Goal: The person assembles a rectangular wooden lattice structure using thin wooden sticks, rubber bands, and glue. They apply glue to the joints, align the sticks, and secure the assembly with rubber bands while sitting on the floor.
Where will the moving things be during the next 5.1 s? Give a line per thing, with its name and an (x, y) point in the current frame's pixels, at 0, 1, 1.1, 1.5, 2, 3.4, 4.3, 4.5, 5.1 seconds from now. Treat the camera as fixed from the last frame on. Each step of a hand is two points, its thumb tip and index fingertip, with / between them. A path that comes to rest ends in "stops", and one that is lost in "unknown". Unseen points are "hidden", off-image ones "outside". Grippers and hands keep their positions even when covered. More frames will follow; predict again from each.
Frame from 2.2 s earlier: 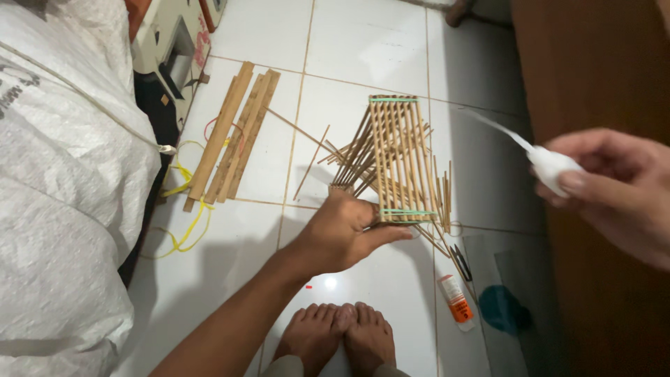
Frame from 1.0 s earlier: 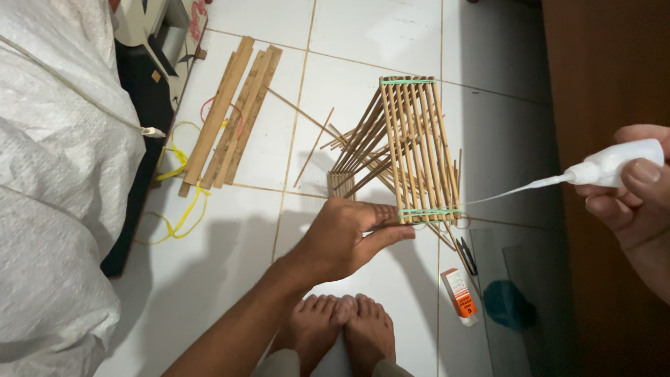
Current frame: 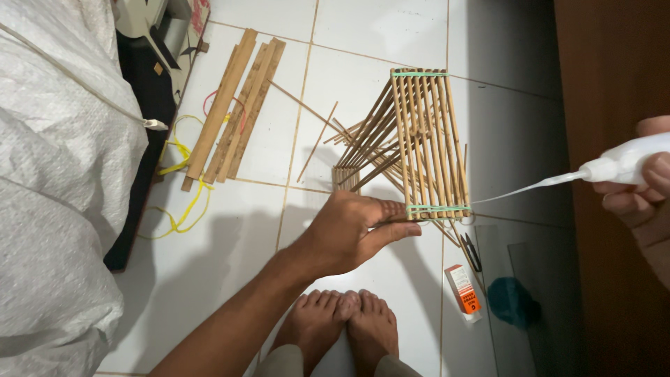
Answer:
white glue bottle with long nozzle: (629, 161) (631, 156) (631, 156) (632, 155) (634, 153) (644, 156) (648, 157) (646, 157) (653, 160)

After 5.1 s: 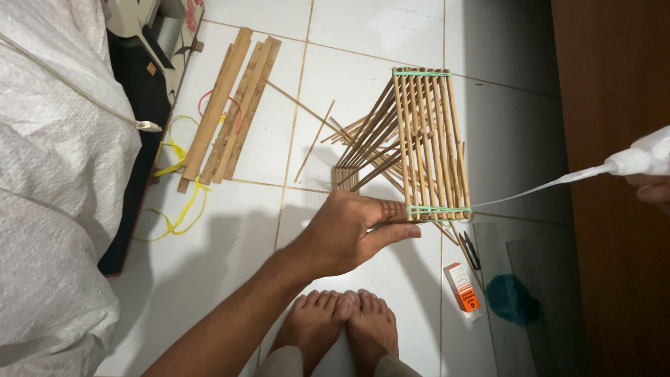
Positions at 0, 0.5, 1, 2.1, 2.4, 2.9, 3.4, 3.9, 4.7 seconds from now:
white glue bottle with long nozzle: (649, 155) (648, 154) (652, 155) (657, 159) (662, 158) stops

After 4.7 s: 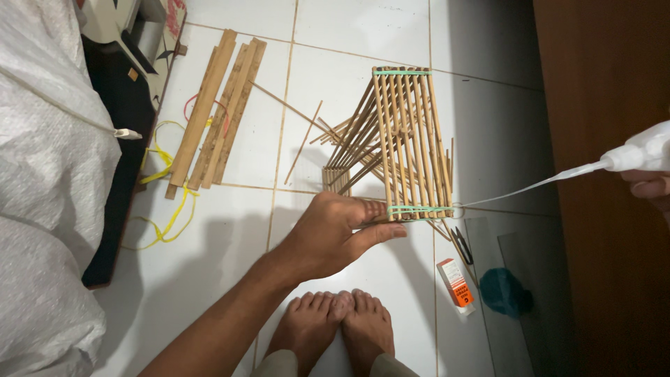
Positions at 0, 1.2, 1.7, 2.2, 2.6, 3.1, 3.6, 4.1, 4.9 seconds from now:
white glue bottle with long nozzle: (646, 150) (651, 149) (651, 149) (659, 150) (656, 152) (659, 151) stops
left hand: (400, 236)/(398, 216) (401, 234)/(395, 218) (401, 233)/(393, 219) (402, 233)/(385, 226) (402, 233)/(392, 220) (402, 232)/(398, 215) (402, 232)/(396, 219) stops

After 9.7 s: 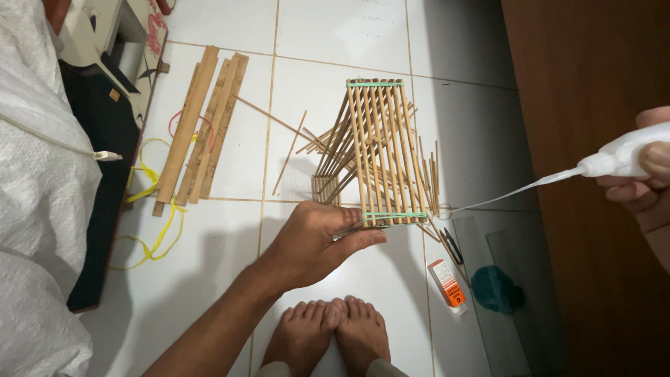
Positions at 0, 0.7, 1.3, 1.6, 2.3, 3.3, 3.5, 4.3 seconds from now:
wooden stick lattice structure: (378, 153) (376, 154) (377, 150) (375, 150) (372, 153) (373, 150) (374, 153) (354, 177)
white glue bottle with long nozzle: (626, 155) (613, 175) (491, 206) (472, 203) (416, 218) (408, 230) (408, 230) hidden
left hand: (379, 241)/(380, 227) (374, 242)/(370, 227) (372, 238)/(367, 227) (372, 238)/(366, 223) (371, 235)/(371, 223) (371, 235)/(364, 226) (371, 237)/(368, 226) (384, 241)/(386, 228)
right hand: (340, 322)/(341, 304) (374, 270)/(375, 250) (500, 203)/(481, 194) (477, 203)/(458, 202) (398, 224)/(408, 232) (382, 261)/(388, 253) (394, 241)/(413, 212) (416, 245)/(488, 154)

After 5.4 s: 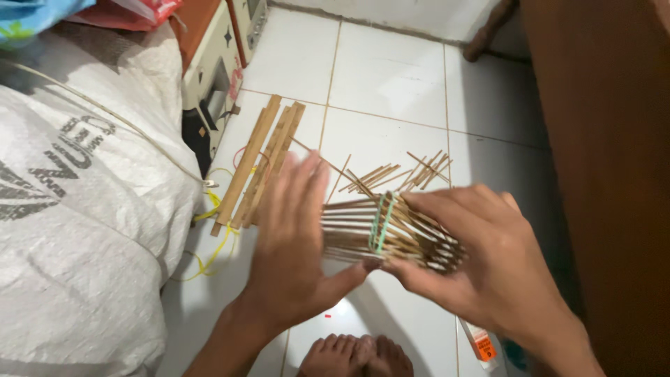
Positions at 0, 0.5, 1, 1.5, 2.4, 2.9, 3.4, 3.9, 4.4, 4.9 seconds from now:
wooden stick lattice structure: (385, 230) (368, 248) (368, 248) (372, 244) (383, 240) (384, 240) (386, 240) (399, 256) (410, 260) (383, 250)
left hand: (362, 259)/(318, 173) (341, 246)/(355, 188) (345, 234)/(360, 187) (351, 231)/(365, 182) (372, 228)/(378, 184) (370, 225)/(375, 181) (371, 228)/(380, 184) (391, 248)/(400, 203) (397, 244)/(407, 198) (364, 271)/(355, 206)
right hand: (396, 269)/(414, 199) (401, 287)/(416, 217) (407, 290)/(419, 216) (416, 290)/(430, 214) (414, 294)/(433, 216) (413, 301)/(439, 207) (420, 293)/(442, 218) (419, 304)/(438, 219) (423, 304)/(440, 226) (418, 294)/(436, 220)

